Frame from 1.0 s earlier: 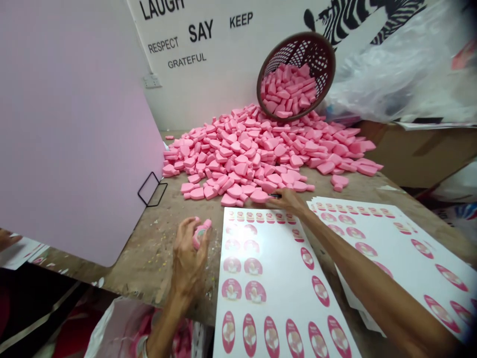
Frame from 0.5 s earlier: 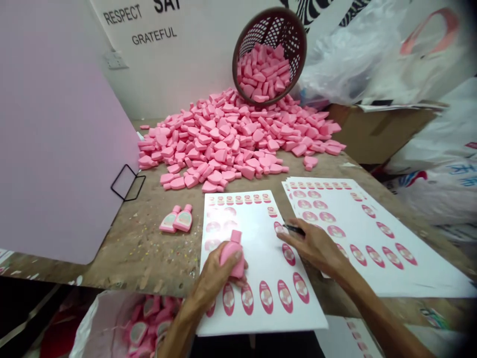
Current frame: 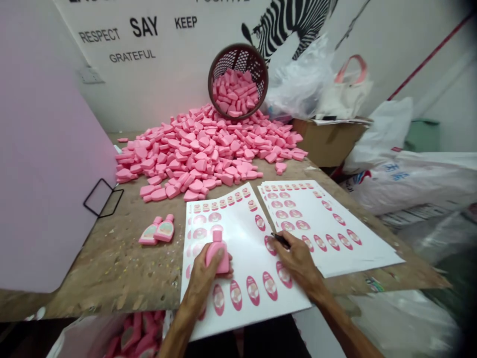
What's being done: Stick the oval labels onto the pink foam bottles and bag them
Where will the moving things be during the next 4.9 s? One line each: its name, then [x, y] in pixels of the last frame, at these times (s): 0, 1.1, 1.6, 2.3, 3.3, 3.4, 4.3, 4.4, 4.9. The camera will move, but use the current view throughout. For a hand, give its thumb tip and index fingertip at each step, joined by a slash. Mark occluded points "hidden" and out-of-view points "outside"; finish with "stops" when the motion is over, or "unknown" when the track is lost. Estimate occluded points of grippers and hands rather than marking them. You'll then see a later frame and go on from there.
black tweezers: [281, 240] [271, 250] [269, 257] [268, 254] [256, 263] [255, 263] [242, 212] [230, 197] [218, 203]
pink foam bottle 3: [218, 254] [243, 264] [243, 264] [243, 263] [234, 265] [234, 265] [190, 267] [165, 260] [158, 246]
green oval label 1: hidden hidden [254, 261] [254, 258] [233, 271] [233, 271] [190, 272] [166, 263] [159, 247]
left hand: [225, 248]/[225, 250] [249, 255]/[249, 255] [248, 255]/[249, 254] [248, 254]/[248, 253] [214, 251]/[238, 252] [213, 250]/[238, 251] [191, 259]/[196, 262] [167, 251]/[172, 257] [174, 239]/[172, 229]
right hand: [275, 236]/[277, 241] [265, 248]/[266, 250] [263, 254]/[266, 259] [260, 254]/[265, 254] [245, 264]/[242, 259] [244, 264]/[241, 259] [225, 219]/[229, 208] [218, 202]/[222, 198] [209, 215]/[209, 210]

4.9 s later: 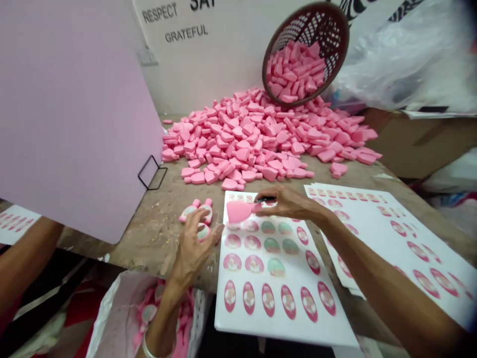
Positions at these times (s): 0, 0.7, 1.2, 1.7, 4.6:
black tweezers: [266, 200] [297, 266] [302, 270] [297, 279] [296, 283]
pink foam bottle 4: [241, 211] [264, 279] [263, 274] [265, 278] hidden
green oval label 2: [277, 266] [277, 266] [277, 267] [267, 281] [264, 283]
left hand: [220, 229]/[215, 218] [277, 270]/[271, 269] [271, 268]/[268, 265] [245, 258]/[267, 261] unknown
right hand: [256, 211]/[254, 205] [293, 264]/[293, 266] [289, 266]/[299, 270] [282, 276]/[276, 272] [281, 283]/[269, 276]

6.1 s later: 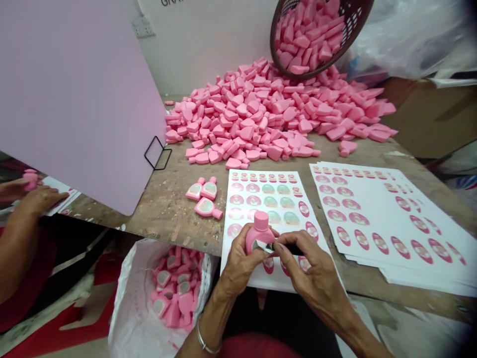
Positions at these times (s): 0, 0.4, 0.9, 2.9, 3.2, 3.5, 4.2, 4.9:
black tweezers: [286, 248] [286, 248] [285, 245] [279, 245] [280, 247] [278, 247] [268, 249] [277, 251]
pink foam bottle 4: [260, 236] [261, 233] [262, 235] hidden [263, 241] [266, 247] [261, 241] [259, 242]
left hand: [272, 252]/[270, 233] [271, 246]/[271, 234] [266, 243]/[268, 227] unknown
right hand: [278, 245]/[278, 246] [278, 244]/[278, 247] [280, 245]/[280, 242] [279, 247]/[273, 246] [279, 249]/[275, 248] [279, 248]/[274, 249] [280, 257]/[271, 251] [274, 254]/[272, 251]

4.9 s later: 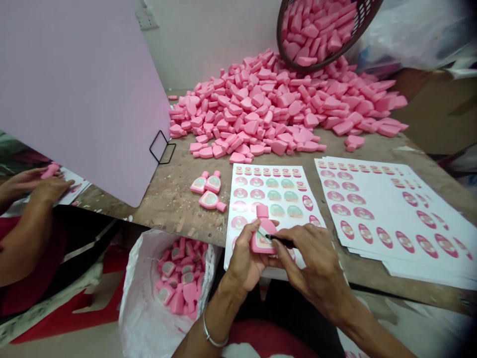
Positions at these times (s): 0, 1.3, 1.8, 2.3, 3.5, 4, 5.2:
black tweezers: [281, 241] [294, 225] [296, 230] [289, 232] [290, 223] [287, 221] [290, 219]
green oval label 2: [263, 238] [266, 238] [264, 232] [264, 234] [266, 231] [270, 231] [276, 223]
left hand: [260, 221]/[278, 222] [273, 235]/[277, 231] [271, 225]/[272, 226] [249, 214]/[272, 224] [252, 214]/[274, 223] unknown
right hand: [278, 243]/[276, 240] [282, 225]/[288, 228] [283, 228]/[282, 228] [274, 231]/[273, 232] [275, 223]/[274, 227] [273, 223]/[275, 229] [277, 217]/[283, 232]

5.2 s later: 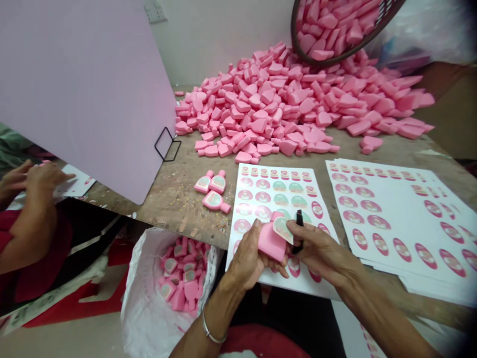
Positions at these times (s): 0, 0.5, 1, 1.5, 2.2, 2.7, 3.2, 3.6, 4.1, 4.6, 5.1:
black tweezers: [299, 227] [298, 229] [298, 228] [298, 228] [297, 227] [298, 228] [332, 216] [312, 224] [321, 186] [294, 148] [317, 187]
pink foam bottle 4: [273, 239] [272, 234] [273, 236] [273, 235] [272, 234] [277, 233] [276, 233] [281, 235] [224, 221] [198, 200] [193, 204]
pink foam bottle 5: hidden hidden hidden hidden hidden hidden hidden hidden hidden [281, 143] [273, 214]
green oval label 2: [283, 230] [274, 235] [275, 238] [274, 238] [273, 236] [280, 235] [278, 235] [283, 238] [226, 221] [207, 211] [192, 203]
left hand: [260, 220]/[287, 233] [255, 215]/[282, 222] [253, 216]/[281, 222] [254, 216]/[280, 220] [256, 214]/[281, 221] [281, 231]/[281, 219] [266, 217]/[287, 227] [269, 222]/[287, 220] [233, 212]/[233, 212] [208, 195]/[201, 184] [286, 208]/[284, 216]
right hand: [285, 224]/[290, 240] [278, 232]/[283, 232] [278, 234]/[282, 234] [277, 235]/[282, 234] [275, 233]/[281, 232] [291, 227]/[288, 228] [320, 210]/[314, 208] [288, 229]/[298, 204] [302, 182]/[302, 181] [292, 150]/[292, 151] [306, 198]/[295, 186]

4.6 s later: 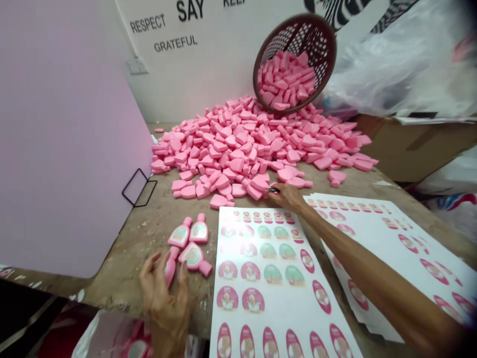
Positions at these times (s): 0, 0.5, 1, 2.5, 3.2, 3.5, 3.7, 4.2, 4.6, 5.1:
black tweezers: [273, 190] [304, 250] [319, 274] [335, 303] [329, 296] [322, 273] [302, 256] [204, 250] outside [275, 238]
pink foam bottle 4: [171, 267] [164, 276] [164, 276] [164, 276] [164, 276] [164, 276] [164, 276] [158, 281] hidden hidden
pink foam bottle 5: [260, 185] [261, 294] [294, 291] [288, 296] [288, 298] [280, 302] [251, 299] [186, 230] outside hidden
green oval label 2: [181, 289] [162, 275] [162, 275] [162, 275] [162, 275] [162, 275] [162, 275] [155, 281] hidden hidden
green oval label 3: [294, 275] [294, 275] hidden [288, 292] [286, 291] [281, 298] [254, 297] hidden hidden hidden
left hand: [181, 267]/[172, 252] [276, 289]/[275, 291] [305, 280]/[299, 282] [266, 269]/[297, 281] [281, 283]/[296, 282] [308, 322]/[297, 292] [265, 298]/[262, 282] [186, 236]/[191, 226] outside/[122, 332] [193, 218]/[197, 216]
right hand: [271, 192]/[272, 192] [296, 266]/[281, 248] [312, 273]/[313, 274] [308, 296]/[298, 282] [302, 289]/[296, 276] [292, 284]/[296, 248] [279, 266]/[283, 241] [201, 276]/[203, 238] outside/[125, 353] [257, 240]/[257, 237]

